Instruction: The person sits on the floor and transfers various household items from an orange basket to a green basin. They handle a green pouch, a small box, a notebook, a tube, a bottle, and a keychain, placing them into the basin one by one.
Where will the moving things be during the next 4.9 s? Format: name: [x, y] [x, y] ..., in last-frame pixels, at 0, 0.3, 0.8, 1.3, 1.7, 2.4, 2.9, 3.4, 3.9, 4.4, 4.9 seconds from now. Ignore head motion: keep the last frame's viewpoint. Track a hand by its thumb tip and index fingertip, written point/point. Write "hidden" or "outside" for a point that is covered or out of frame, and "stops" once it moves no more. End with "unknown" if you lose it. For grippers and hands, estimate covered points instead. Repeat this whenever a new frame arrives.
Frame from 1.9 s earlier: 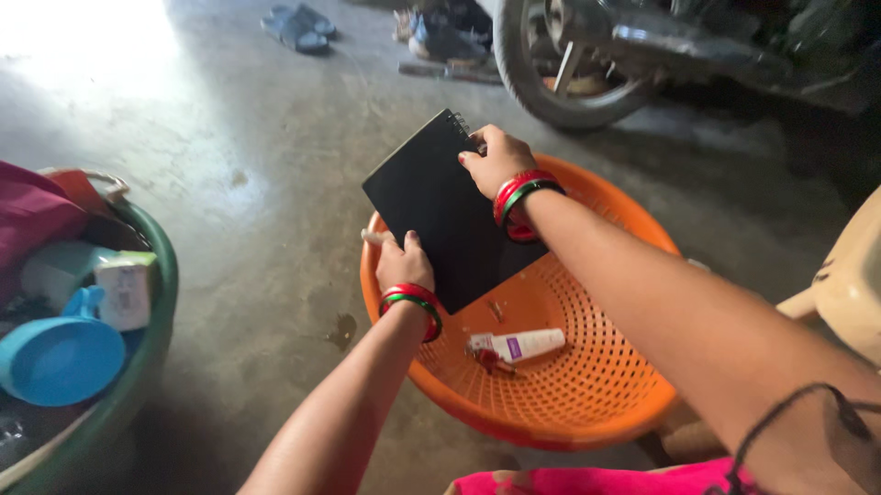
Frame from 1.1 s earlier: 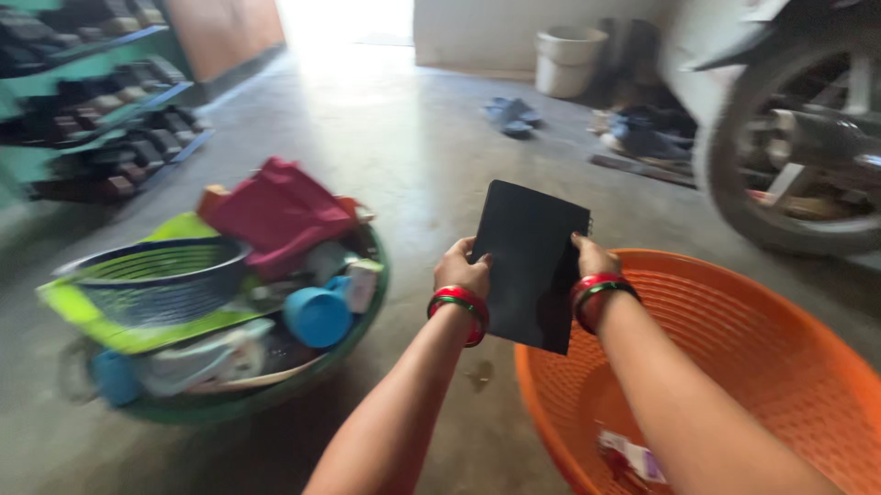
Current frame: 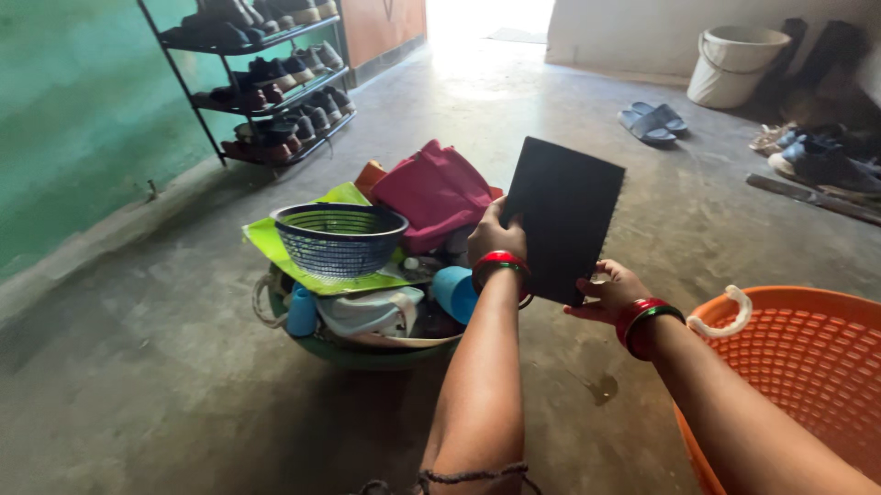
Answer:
black spiral notebook: [562, 220] [537, 186] [458, 185] [455, 226] [442, 226] [430, 235] stops
white tube with purple label: outside outside outside outside outside outside outside outside outside outside [754, 418]
left hand: [519, 213]/[506, 197] [487, 218]/[466, 203] [432, 242]/[396, 234] [438, 264]/[426, 267] [467, 257]/[455, 255] [614, 296]/[645, 258] [746, 376]/[789, 352] [758, 445]/[785, 426] [774, 479]/[775, 463] [765, 456]/[758, 450] [786, 391]/[752, 353]
right hand: [580, 281]/[584, 270] [554, 252]/[562, 239] [483, 239]/[497, 225] [458, 261]/[489, 232] [465, 285]/[477, 241] [638, 268]/[646, 236] [835, 352]/[848, 357] outside outside/[826, 489] outside [773, 420]/[751, 397]

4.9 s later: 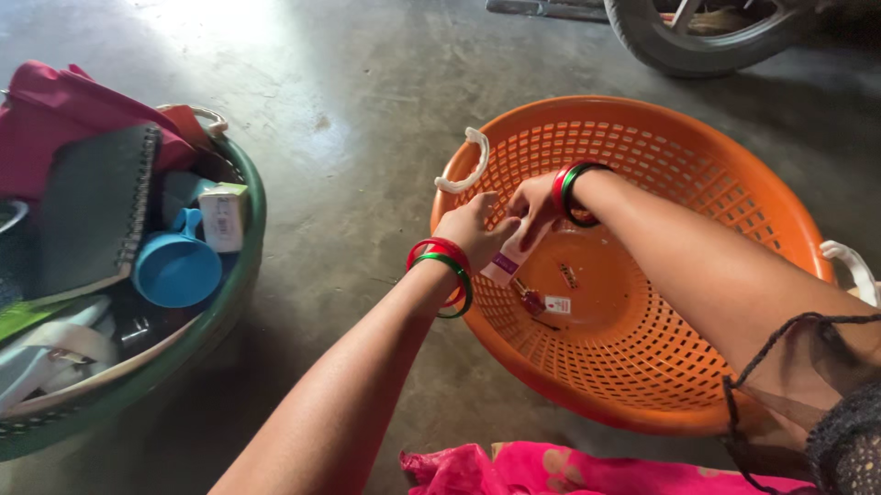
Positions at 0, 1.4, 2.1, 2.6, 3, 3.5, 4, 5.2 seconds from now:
white tube with purple label: [512, 254] [485, 177] [441, 148] [375, 136] [377, 163] [289, 127] [193, 138] [68, 290]
left hand: [517, 225]/[492, 196] [488, 213]/[478, 211] [469, 205]/[431, 184] [402, 194]/[387, 180] [380, 218]/[383, 206] [326, 183]/[305, 173] [225, 176]/[203, 190] [208, 156]/[231, 173]
right hand: [526, 249]/[512, 233] [474, 133]/[492, 155] [441, 172]/[444, 171] [398, 169]/[393, 163] [371, 192]/[373, 180] [300, 179]/[307, 157] [233, 180]/[242, 168] [267, 137]/[261, 144]

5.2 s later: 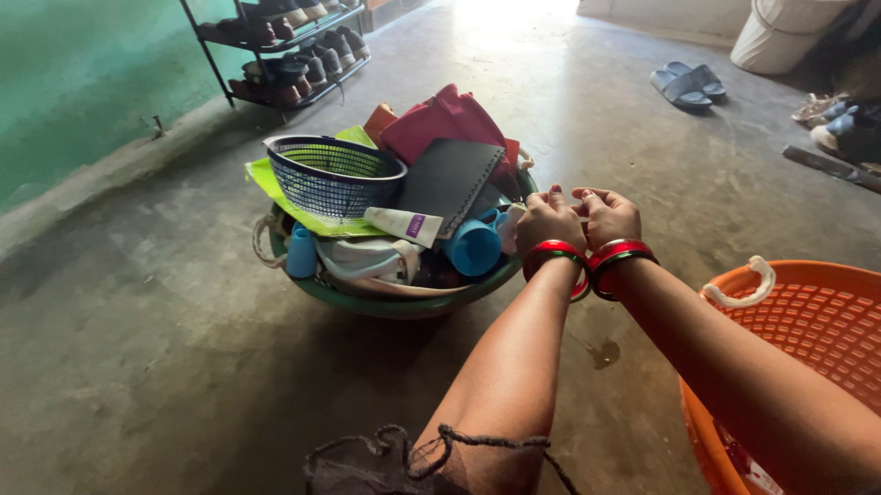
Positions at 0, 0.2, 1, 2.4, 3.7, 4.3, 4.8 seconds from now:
small red bottle with gold cap: [729, 446] [729, 446] [729, 446] [729, 446] [744, 429] [753, 367] [755, 332]
left hand: [555, 187]/[552, 203] [567, 190]/[565, 207] [678, 285]/[682, 283] [762, 439]/[751, 423] [748, 420]/[725, 399] [743, 382]/[743, 363] [750, 356]/[743, 312]
right hand: [588, 190]/[577, 193] [602, 190]/[587, 196] [700, 223]/[706, 241] [771, 468]/[755, 448] [715, 381]/[716, 399] [734, 298]/[731, 325] [761, 263]/[746, 297]

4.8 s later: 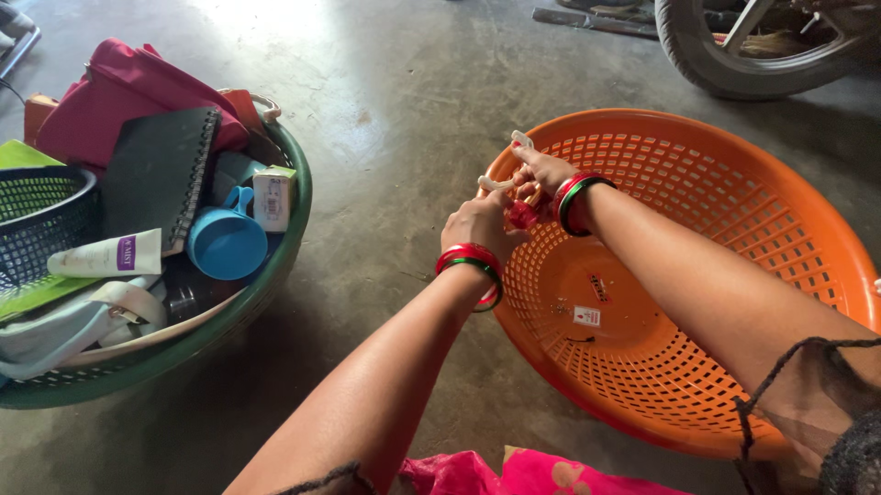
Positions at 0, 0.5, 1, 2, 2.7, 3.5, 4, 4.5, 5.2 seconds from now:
small red bottle with gold cap: [522, 213] [510, 203] [498, 198] [472, 163] [405, 168] [212, 148] [51, 231] stops
left hand: [523, 238]/[507, 199] [496, 225]/[496, 205] [498, 233]/[496, 202] [477, 184]/[463, 169] [398, 169]/[385, 172] [191, 161]/[214, 176] [99, 149]/[103, 176] [302, 146]/[260, 137] [416, 222]/[431, 172]
right hand: [515, 141]/[515, 178] [512, 144]/[514, 172] [510, 178]/[494, 173] [507, 135]/[492, 157] [436, 158]/[431, 155] [238, 153]/[237, 117] [217, 163]/[189, 124] [353, 138]/[338, 126] [444, 166]/[439, 161]

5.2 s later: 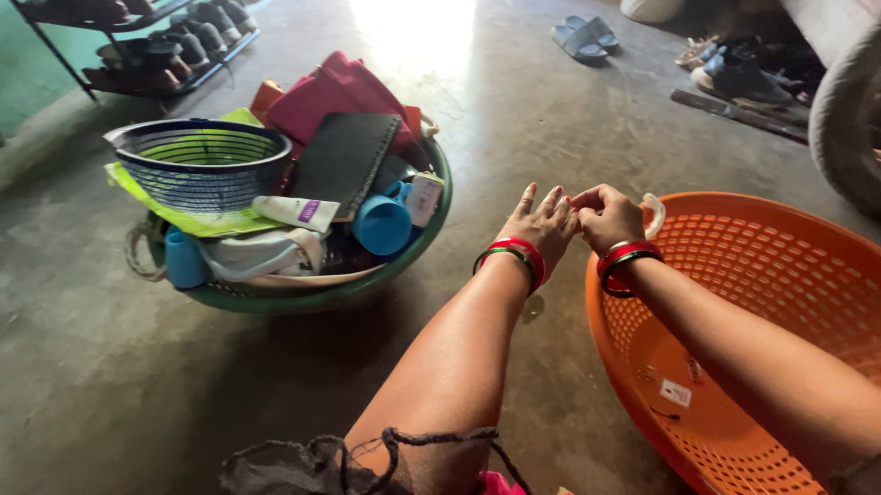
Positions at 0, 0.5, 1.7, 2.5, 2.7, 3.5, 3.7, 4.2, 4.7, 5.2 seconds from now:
keychain with white tag: [674, 393] [674, 393] hidden hidden hidden [601, 234] [582, 228] [546, 206] [514, 182] [509, 188]
left hand: [549, 249]/[573, 210] [635, 295]/[670, 256] [634, 410]/[638, 345] [612, 374]/[620, 293] [622, 346]/[626, 239] [586, 218]/[578, 212] [563, 208]/[563, 204] [543, 208]/[539, 202] [539, 217]/[518, 207] [520, 213]/[501, 198]
right hand: [583, 208]/[578, 204] [667, 264]/[665, 259] [632, 396]/[653, 366] [613, 312]/[619, 313] [631, 235]/[622, 249] [599, 209]/[595, 215] [579, 208]/[582, 208] [550, 207]/[556, 199] [530, 191]/[521, 188] [516, 201]/[528, 190]

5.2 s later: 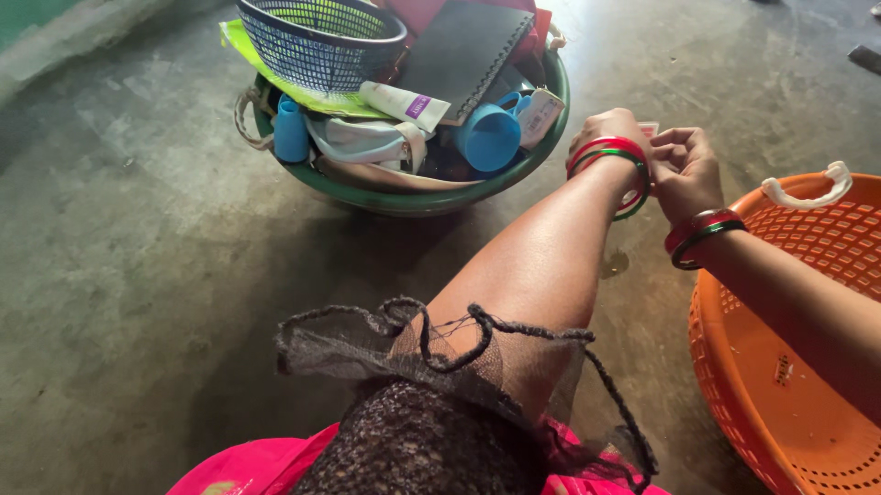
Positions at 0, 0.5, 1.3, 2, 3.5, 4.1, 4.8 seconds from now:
keychain with white tag: [647, 132] [634, 97] [528, 73] [480, 85] [527, 70] stops
green basin with rope handles: [410, 114] [410, 114] [410, 114] [420, 113] [450, 125] [445, 130] [431, 121]
left hand: [650, 164]/[629, 142] [627, 100]/[615, 92] [510, 78]/[507, 74] [456, 110]/[457, 80] [369, 129]/[383, 82] [375, 160]/[430, 148] [405, 125]/[408, 116]
right hand: [642, 151]/[660, 141] [649, 147]/[647, 142] [579, 108]/[580, 99] [488, 216]/[491, 185] [498, 159]/[492, 115] [503, 188]/[482, 163] [529, 125]/[536, 114]

